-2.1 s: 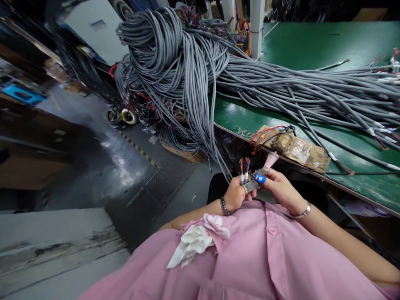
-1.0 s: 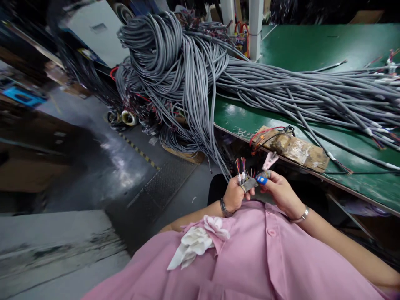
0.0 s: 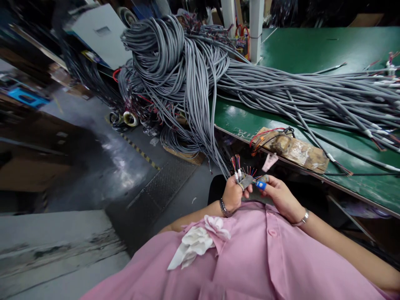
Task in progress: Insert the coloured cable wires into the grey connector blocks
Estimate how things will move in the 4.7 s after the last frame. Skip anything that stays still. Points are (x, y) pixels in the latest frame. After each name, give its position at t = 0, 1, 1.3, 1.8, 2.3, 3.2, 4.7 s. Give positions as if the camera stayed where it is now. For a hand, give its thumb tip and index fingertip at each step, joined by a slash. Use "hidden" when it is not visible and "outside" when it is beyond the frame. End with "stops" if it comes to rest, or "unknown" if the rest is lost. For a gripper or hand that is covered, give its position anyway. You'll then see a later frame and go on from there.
bunch of grey cables with coloured wire ends: (238, 172) (243, 169) (247, 166) (249, 166) (247, 173) (248, 168) (245, 169)
left hand: (252, 177)/(252, 182) (258, 181)/(256, 186) (261, 178)/(259, 183) (262, 179)/(259, 182) (263, 183)/(259, 191) (262, 178)/(260, 184) (262, 176)/(258, 183)
right hand: (258, 184)/(260, 187) (286, 157)/(272, 167) (274, 158)/(270, 166) (276, 157)/(269, 162) (282, 156)/(268, 164) (280, 153)/(268, 159) (278, 155)/(266, 163)

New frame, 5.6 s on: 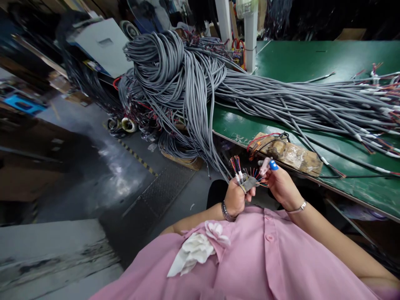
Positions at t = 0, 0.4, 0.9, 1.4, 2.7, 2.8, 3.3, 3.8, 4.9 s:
bunch of grey cables with coloured wire ends: (239, 174) (240, 173) (242, 174) (239, 178) (247, 184) (243, 182) stops
left hand: (254, 179)/(255, 185) (254, 178)/(255, 185) (256, 179)/(256, 186) (253, 182)/(253, 189) (262, 192)/(261, 203) (258, 189)/(259, 198) (258, 187)/(256, 195) (254, 184)/(254, 194) (256, 188)/(254, 198)
right hand: (273, 163)/(265, 169) (271, 162)/(265, 170) (272, 163)/(264, 165) (276, 163)/(265, 171) (260, 183)/(261, 187) (266, 179)/(263, 186) (258, 185)/(260, 188) (258, 182)/(261, 186) (259, 187)/(261, 189)

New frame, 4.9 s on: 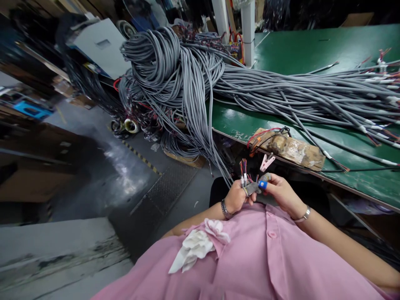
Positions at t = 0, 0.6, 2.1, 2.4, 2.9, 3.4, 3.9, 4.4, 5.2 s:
bunch of grey cables with coloured wire ends: (244, 177) (239, 176) (242, 178) (242, 179) (239, 173) (244, 167) (243, 169) (242, 172) (249, 182)
left hand: (257, 184)/(256, 194) (253, 181)/(252, 189) (257, 182)/(255, 190) (256, 184)/(254, 190) (254, 181)/(253, 186) (258, 177)/(255, 180) (257, 179)/(256, 184) (258, 178)/(256, 182) (264, 189)/(259, 196)
right hand: (260, 183)/(262, 185) (260, 183)/(264, 185) (265, 181)/(265, 183) (263, 183)/(264, 184) (282, 161)/(269, 169) (274, 156)/(264, 164) (280, 155)/(264, 164) (274, 159)/(266, 165) (261, 182)/(263, 183)

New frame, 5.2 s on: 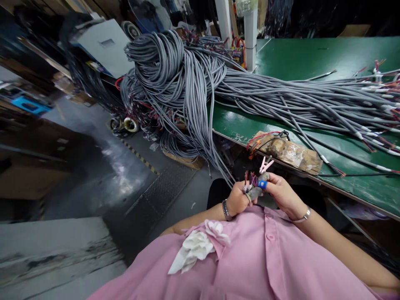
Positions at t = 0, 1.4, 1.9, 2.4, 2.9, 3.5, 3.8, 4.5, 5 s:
bunch of grey cables with coloured wire ends: (248, 184) (240, 181) (242, 179) (244, 177) (245, 177) (244, 183) (254, 186) (240, 175) (242, 174)
left hand: (262, 191)/(257, 198) (256, 185)/(255, 190) (256, 178)/(255, 183) (257, 178)/(256, 184) (257, 178)/(256, 186) (257, 185)/(254, 192) (267, 197)/(260, 200) (254, 177)/(255, 183) (256, 176)/(256, 183)
right hand: (259, 184)/(262, 185) (278, 159)/(264, 168) (271, 161)/(263, 168) (273, 161)/(265, 164) (272, 161)/(266, 164) (263, 178)/(263, 181) (260, 183)/(260, 185) (271, 162)/(264, 169) (273, 159)/(262, 163)

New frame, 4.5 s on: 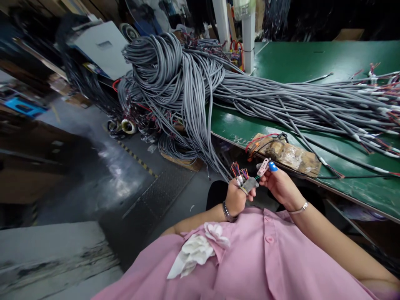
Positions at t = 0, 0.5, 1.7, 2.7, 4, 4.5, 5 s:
bunch of grey cables with coloured wire ends: (239, 178) (241, 177) (246, 187) (245, 175) (245, 180) (243, 180) (252, 188)
left hand: (254, 180)/(254, 185) (255, 179)/(256, 186) (260, 192)/(257, 197) (258, 181)/(258, 188) (257, 179)/(255, 186) (255, 182)/(254, 186) (259, 191)/(261, 197)
right hand: (270, 165)/(263, 171) (273, 162)/(261, 166) (257, 183)/(259, 186) (274, 160)/(263, 167) (271, 162)/(264, 167) (278, 164)/(268, 170) unknown

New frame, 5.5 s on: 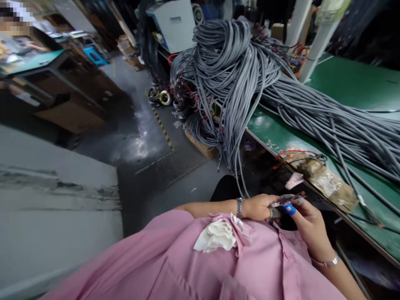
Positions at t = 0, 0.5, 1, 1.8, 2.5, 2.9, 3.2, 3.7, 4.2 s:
bunch of grey cables with coloured wire ends: (279, 203) (275, 195) (272, 196) (260, 187) (274, 198) (274, 200) (273, 201) (271, 197) (267, 193)
left hand: (285, 217)/(287, 213) (287, 205)/(285, 204) (287, 210)/(280, 215) (277, 195)/(273, 203) (284, 214)/(272, 216) (285, 214)/(272, 216) (283, 215)/(272, 216) (282, 212)/(272, 215) (279, 204)/(272, 211)
right hand: (287, 208)/(284, 201) (288, 204)/(286, 206) (284, 200)/(286, 203) (283, 202)/(283, 203) (287, 202)/(287, 207) (284, 202)/(284, 205) (286, 206)/(286, 210) (287, 200)/(283, 203) (285, 204)/(285, 206)

